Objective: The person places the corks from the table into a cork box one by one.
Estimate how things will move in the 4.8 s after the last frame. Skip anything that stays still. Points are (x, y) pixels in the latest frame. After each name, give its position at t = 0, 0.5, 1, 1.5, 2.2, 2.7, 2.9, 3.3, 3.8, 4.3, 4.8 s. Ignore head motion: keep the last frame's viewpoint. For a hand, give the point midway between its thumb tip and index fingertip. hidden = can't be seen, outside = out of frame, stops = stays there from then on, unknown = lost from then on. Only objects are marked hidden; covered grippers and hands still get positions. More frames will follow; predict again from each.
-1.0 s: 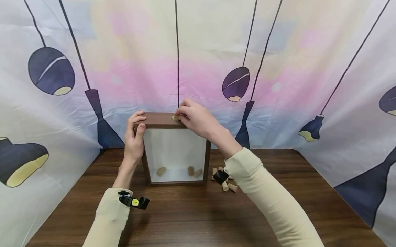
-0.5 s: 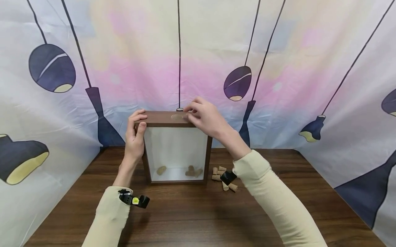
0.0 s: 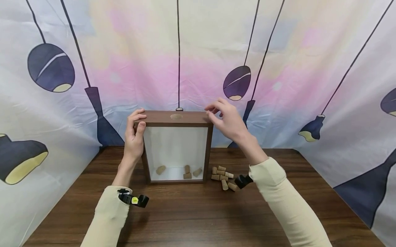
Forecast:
tan wine cork: (230, 176) (230, 176) (230, 176) (230, 176) (230, 176) (229, 175) (229, 175) (230, 167) (229, 155) (230, 140) (226, 122)
right hand: (202, 112) (217, 122) (221, 140) (222, 154) (225, 170) (224, 174) (224, 174) (226, 167) (227, 157) (226, 140) (224, 122)

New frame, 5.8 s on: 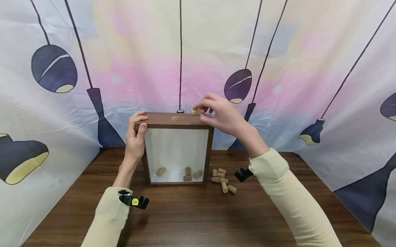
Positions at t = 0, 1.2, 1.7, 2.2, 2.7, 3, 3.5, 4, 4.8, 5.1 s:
tan wine cork: (196, 112) hidden hidden (178, 177) stops
tan wine cork: (222, 171) (222, 171) (222, 171) (222, 171) (222, 171) (222, 171) (222, 171) (221, 170) (225, 161) (226, 156)
right hand: (192, 112) (178, 114) (202, 115) (217, 131) (219, 152) (218, 161) (219, 170) (219, 172) (222, 162) (224, 156)

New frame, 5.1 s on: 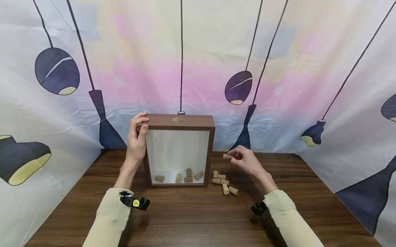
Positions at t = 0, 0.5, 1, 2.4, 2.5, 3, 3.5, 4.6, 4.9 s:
tan wine cork: (227, 157) (230, 145) (231, 129) (194, 113) (191, 113) (184, 117) (182, 118) (160, 171) (160, 171)
right hand: (225, 157) (228, 146) (230, 130) (194, 112) (191, 113) (182, 116) (180, 117) (196, 118) (211, 119)

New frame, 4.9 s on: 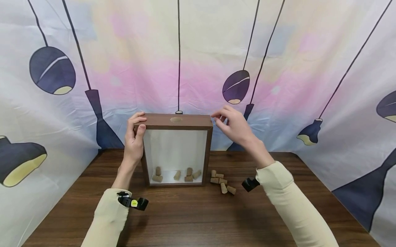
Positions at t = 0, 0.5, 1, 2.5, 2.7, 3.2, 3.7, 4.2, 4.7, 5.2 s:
tan wine cork: (220, 176) (220, 176) (220, 176) (220, 172) (221, 168) (224, 156) (226, 140) (223, 122) (206, 114) (183, 116)
right hand: (209, 118) (216, 134) (216, 155) (218, 172) (218, 168) (222, 156) (225, 140) (223, 122) (205, 115) (184, 116)

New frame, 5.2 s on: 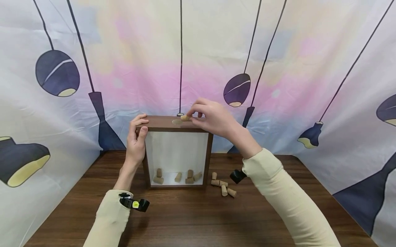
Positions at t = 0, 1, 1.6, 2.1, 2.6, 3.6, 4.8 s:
right hand: (185, 118) (177, 118) (197, 119) (217, 128) (219, 151) (211, 173) (212, 169)

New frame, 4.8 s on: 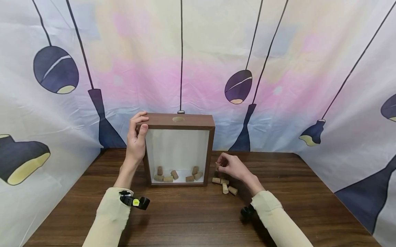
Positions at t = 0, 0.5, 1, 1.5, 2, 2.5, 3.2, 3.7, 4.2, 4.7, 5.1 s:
tan wine cork: (218, 167) (222, 154) (225, 138) (222, 123) (205, 115) (182, 115) (178, 117) hidden hidden hidden hidden
right hand: (213, 167) (217, 155) (222, 138) (219, 123) (200, 115) (180, 116) (174, 117) (187, 118) (210, 121) (216, 146) (220, 166)

